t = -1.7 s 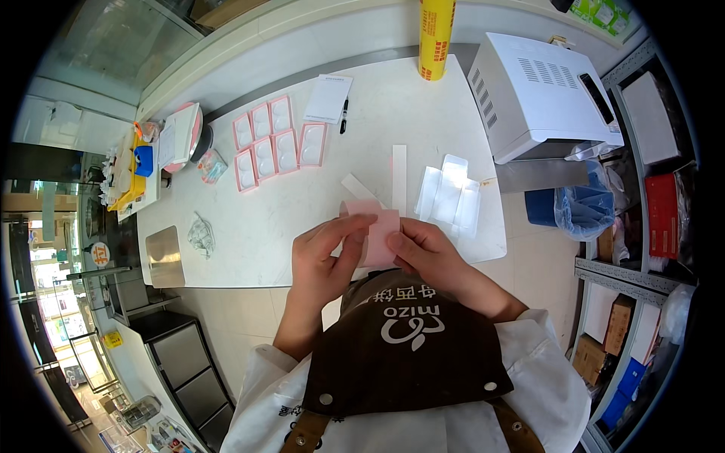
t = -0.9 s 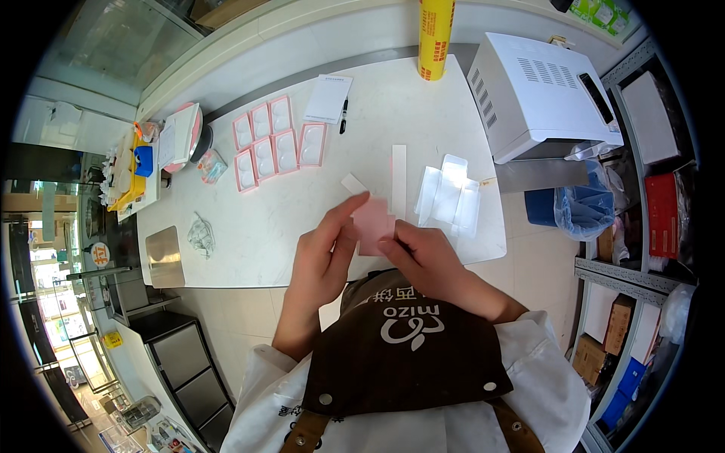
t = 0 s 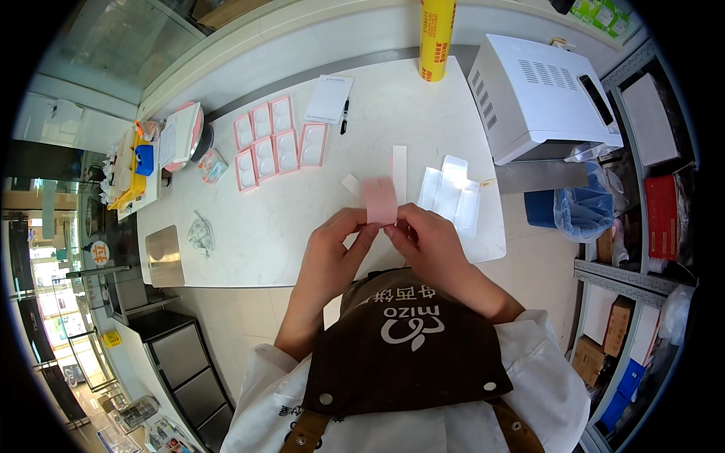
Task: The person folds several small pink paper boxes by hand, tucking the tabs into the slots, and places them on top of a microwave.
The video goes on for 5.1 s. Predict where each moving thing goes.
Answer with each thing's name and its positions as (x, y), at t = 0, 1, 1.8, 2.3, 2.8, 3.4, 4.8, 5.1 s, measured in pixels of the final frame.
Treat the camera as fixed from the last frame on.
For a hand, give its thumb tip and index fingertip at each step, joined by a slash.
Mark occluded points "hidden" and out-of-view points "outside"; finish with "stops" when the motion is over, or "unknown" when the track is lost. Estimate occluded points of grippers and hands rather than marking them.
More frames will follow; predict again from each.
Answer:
pink paper box sleeve: (379, 202) (368, 215) (384, 229) (378, 239) (440, 141) (539, 103) stops
pink paper box sleeve: (352, 185) (352, 185) (352, 185) (352, 185) (352, 185) (352, 185) (286, 257) (306, 249)
left hand: (375, 230)/(371, 210) (371, 238)/(374, 199) (381, 235)/(382, 206) (384, 242)/(374, 190) (358, 216)/(347, 180) (404, 256)/(401, 239) (286, 206)/(304, 201) (296, 201)/(315, 199)
right hand: (390, 229)/(392, 224) (388, 245)/(387, 234) (390, 238)/(392, 220) (397, 249)/(394, 226) (466, 159)/(463, 149) (440, 196)/(442, 195) (372, 279)/(373, 266) (389, 261)/(381, 252)

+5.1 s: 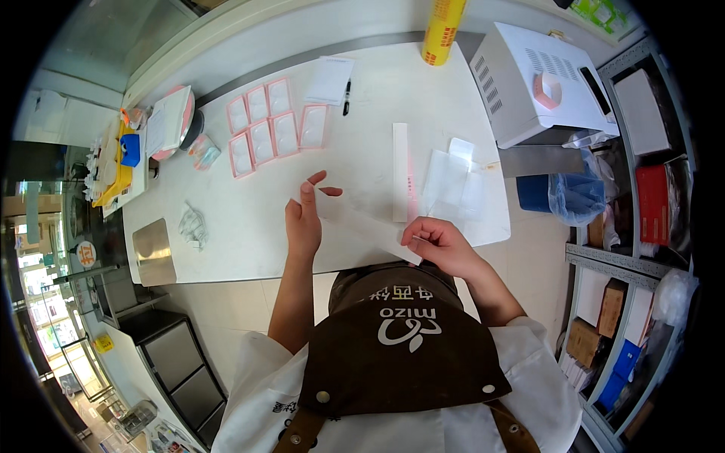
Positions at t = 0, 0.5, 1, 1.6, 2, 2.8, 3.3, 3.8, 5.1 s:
pink paper box sleeve: (360, 226) (465, 181) (464, 190) (296, 266) (254, 281) (409, 253) (517, 208) (502, 185) (446, 229)
left hand: (308, 181)/(325, 180) (376, 158)/(369, 172) (409, 218)/(412, 185) (309, 250)/(312, 211) (291, 259)/(293, 240) (371, 236)/(379, 222) (434, 216)/(457, 188) (420, 201)/(439, 167) (389, 228)/(411, 192)
right hand: (410, 243)/(400, 234) (456, 215)/(448, 209) (436, 200)/(433, 210) (346, 234)/(348, 250) (322, 241)/(328, 257) (408, 228)/(406, 240) (461, 208)/(456, 227) (450, 205)/(443, 215) (426, 210)/(426, 223)

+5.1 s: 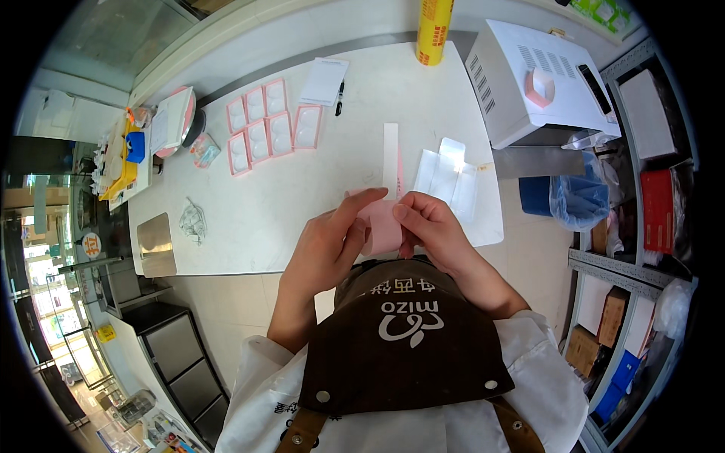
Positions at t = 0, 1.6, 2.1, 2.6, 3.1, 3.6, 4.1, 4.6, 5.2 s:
pink paper box sleeve: (379, 225) (392, 197) (379, 228) (386, 225) (377, 204) (375, 206) (470, 135) (549, 89) (550, 87)
left hand: (358, 225)/(379, 190) (387, 209)/(368, 174) (370, 212)/(376, 200) (394, 234)/(396, 192) (378, 213)/(369, 170) (353, 189)/(367, 170) (346, 171)/(335, 142) (395, 193)/(389, 174) (387, 216)/(372, 213)
right hand: (398, 209)/(398, 222) (399, 229)/(397, 222) (396, 232)/(395, 218) (394, 234)/(397, 221) (399, 230)/(400, 217) (406, 224)/(408, 201) (496, 148)/(500, 129) (567, 90)/(570, 87) (424, 188)/(423, 175)

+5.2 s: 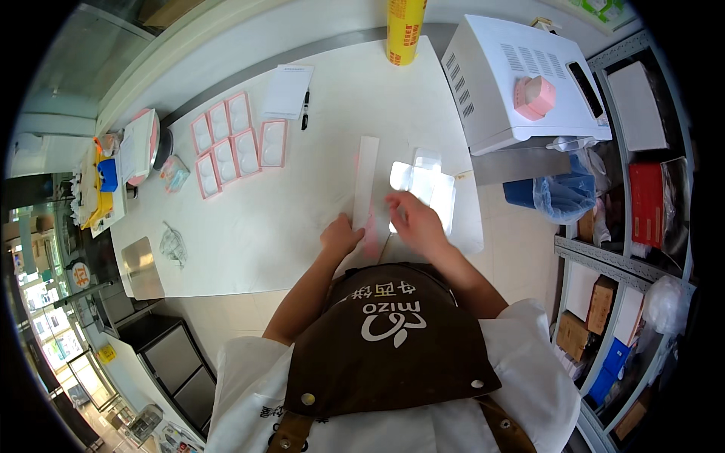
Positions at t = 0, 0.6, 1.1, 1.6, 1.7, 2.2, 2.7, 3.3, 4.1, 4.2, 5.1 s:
pink paper box sleeve: (365, 183) (392, 216) (338, 241) (294, 241) (296, 235) (334, 218) (431, 237) (440, 248) (326, 281) (315, 279) (326, 258)
pink and white paper strip: hidden hidden hidden hidden hidden (269, 212) (348, 217) stops
left hand: (362, 230)/(347, 227) (347, 248)/(351, 248) (316, 269)/(322, 272) (291, 287)/(296, 275) (288, 282)/(294, 272) (316, 262)/(319, 248) (390, 276)/(395, 258) (416, 214)/(413, 209) (315, 285)/(308, 287) (305, 285)/(301, 286) (312, 274)/(314, 280)
right hand: (396, 210)/(394, 197) (387, 233)/(381, 208) (330, 222)/(322, 212) (282, 226)/(279, 215) (289, 222)/(286, 210) (372, 202)/(384, 180) (437, 223)/(435, 225) (461, 236)/(459, 247) (337, 261)/(343, 276) (327, 263)/(336, 277) (347, 254)/(349, 264)

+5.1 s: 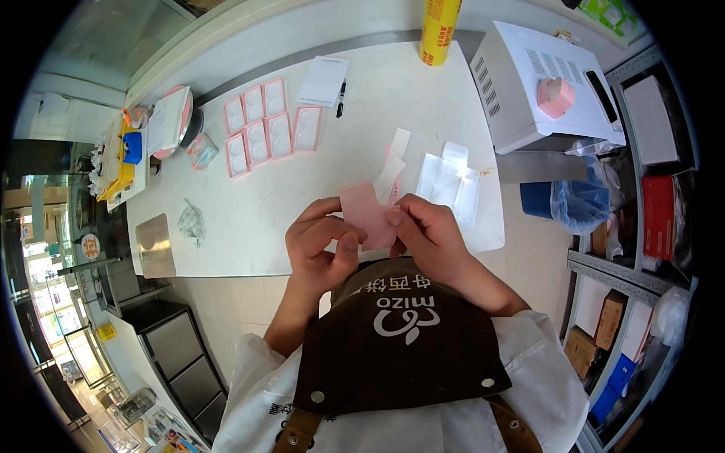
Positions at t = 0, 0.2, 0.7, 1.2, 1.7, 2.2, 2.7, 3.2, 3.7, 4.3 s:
pink paper box sleeve: (369, 216) (369, 230) (377, 243) (383, 210) (397, 216) (406, 226) (403, 230) (389, 219) (387, 257) (386, 232)
left hand: (356, 228)/(355, 237) (354, 241)/(352, 253) (362, 255)/(359, 262) (354, 216)/(359, 215) (372, 231)/(372, 215) (375, 241)/(376, 226) (383, 246)/(382, 214) (380, 245)/(374, 216) (383, 256)/(390, 232) (382, 245)/(377, 204)
right hand: (390, 214)/(389, 227) (390, 226)/(390, 240) (398, 233)/(397, 249) (400, 230)/(392, 226) (392, 249)/(390, 237) (395, 260)/(389, 237) (400, 258)/(389, 239) (400, 244)/(395, 241) (393, 257)/(393, 246) (400, 257)/(399, 244)

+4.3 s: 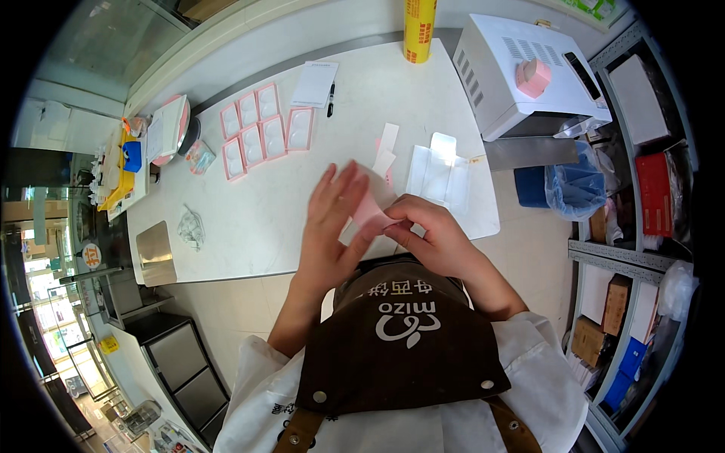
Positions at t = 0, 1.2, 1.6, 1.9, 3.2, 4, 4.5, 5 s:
pink paper box sleeve: (527, 84) (527, 84) (527, 84) (527, 84) (516, 65) (514, 53) stops
pink paper box sleeve: (536, 76) (536, 76) (536, 76) (536, 76) (520, 57) (518, 48) stops
pink paper box sleeve: (373, 206) (397, 202) (545, 66) (542, 66) (525, 49) (522, 42) stops
pink and white paper strip: (383, 165) (383, 165) (383, 165) (383, 165) (383, 165) (373, 165) (418, 167) (371, 185)
left hand: (370, 218)/(361, 177) (381, 193)/(383, 165) (348, 178)/(345, 159) (371, 203)/(365, 185) (353, 226)/(334, 205) (359, 219)/(346, 209) (379, 230)/(385, 222) (352, 213)/(350, 211)
right hand: (390, 231)/(387, 218) (410, 215)/(399, 176) (548, 90)/(548, 82) (547, 77)/(548, 72) (530, 62)/(531, 58) (458, 154)/(453, 141) (415, 171)/(408, 160) (399, 195)/(402, 197)

